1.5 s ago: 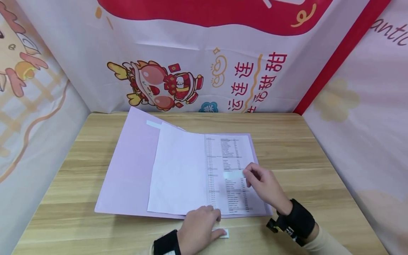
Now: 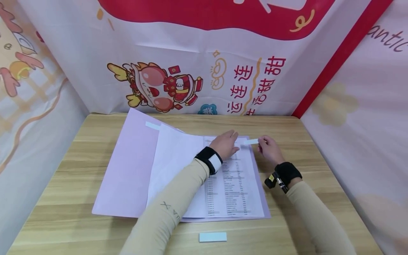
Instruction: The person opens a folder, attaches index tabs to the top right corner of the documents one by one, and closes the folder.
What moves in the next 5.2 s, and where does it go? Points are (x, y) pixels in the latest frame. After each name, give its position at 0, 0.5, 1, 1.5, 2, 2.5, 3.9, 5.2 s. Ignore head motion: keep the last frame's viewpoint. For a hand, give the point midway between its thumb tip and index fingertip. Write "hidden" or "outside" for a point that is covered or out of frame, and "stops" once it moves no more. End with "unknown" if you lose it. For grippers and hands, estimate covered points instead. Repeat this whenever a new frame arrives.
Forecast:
left hand: (235, 140) (240, 150) (240, 156) stops
right hand: (256, 140) (253, 141) (252, 141) (253, 141) (253, 141) (250, 141) (243, 143) (243, 145)

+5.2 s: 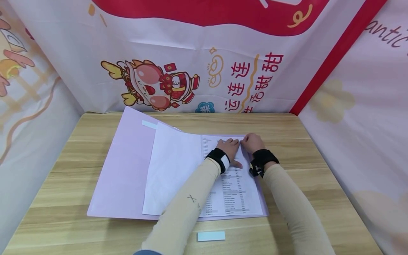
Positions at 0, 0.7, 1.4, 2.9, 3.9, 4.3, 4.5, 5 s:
left hand: (238, 154) (238, 154) (238, 154) (238, 155) (239, 152) (237, 168) (238, 179) (233, 194)
right hand: (241, 143) (244, 144) (241, 141) (243, 144) (246, 140) (249, 149) (249, 158) (254, 183)

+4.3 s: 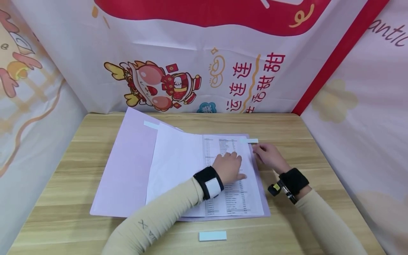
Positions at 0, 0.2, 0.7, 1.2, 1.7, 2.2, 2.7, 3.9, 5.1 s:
printed document page: (231, 175) (231, 175) (231, 175) (231, 175) (231, 174) (231, 173) (232, 173) (229, 173) (189, 166)
left hand: (239, 168) (239, 179) (234, 194) (233, 196) (233, 195) (234, 194) (239, 198) (238, 199) (177, 197)
right hand: (250, 150) (251, 158) (255, 183) (255, 187) (256, 186) (252, 187) (251, 185) (249, 175) (213, 159)

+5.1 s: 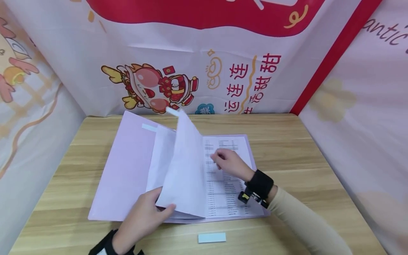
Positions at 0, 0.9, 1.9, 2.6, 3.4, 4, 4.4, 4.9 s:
printed document page: (186, 167) (175, 176) stops
left hand: (174, 199) (153, 205) (154, 209) (154, 209) (152, 202) (150, 196) (157, 197) (167, 201)
right hand: (210, 160) (170, 169) (172, 173) (178, 169) (176, 172) (180, 173) (188, 176) (204, 192)

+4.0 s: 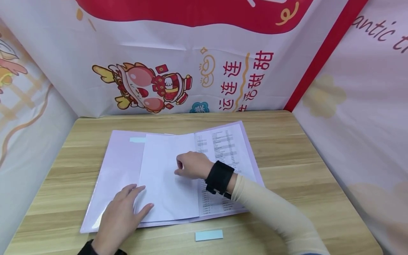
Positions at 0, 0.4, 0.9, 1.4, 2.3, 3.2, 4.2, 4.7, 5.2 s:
pad of light blue index tabs: (209, 234) (209, 234) (209, 234) (209, 234) (209, 235) (212, 235) (213, 188) (206, 186) (206, 185)
left hand: (145, 197) (153, 197) (163, 201) (162, 204) (160, 208) (160, 206) (188, 183) (194, 183) (195, 184)
right hand: (175, 172) (184, 175) (200, 191) (214, 222) (215, 236) (218, 237) (220, 192) (212, 188) (210, 184)

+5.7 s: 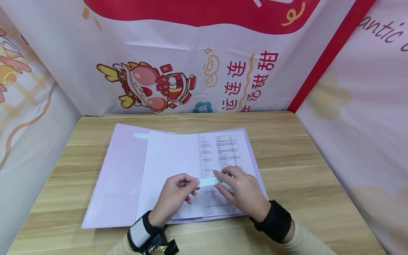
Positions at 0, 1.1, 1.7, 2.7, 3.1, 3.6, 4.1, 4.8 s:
pad of light blue index tabs: (208, 182) (208, 182) (209, 184) (212, 194) (210, 196) (206, 194) (208, 196) (209, 198)
left hand: (196, 181) (197, 181) (200, 181) (209, 194) (212, 198) (208, 196) stops
right hand: (211, 179) (213, 184) (212, 182) (209, 184) (208, 186) (216, 186) (217, 184) (220, 183)

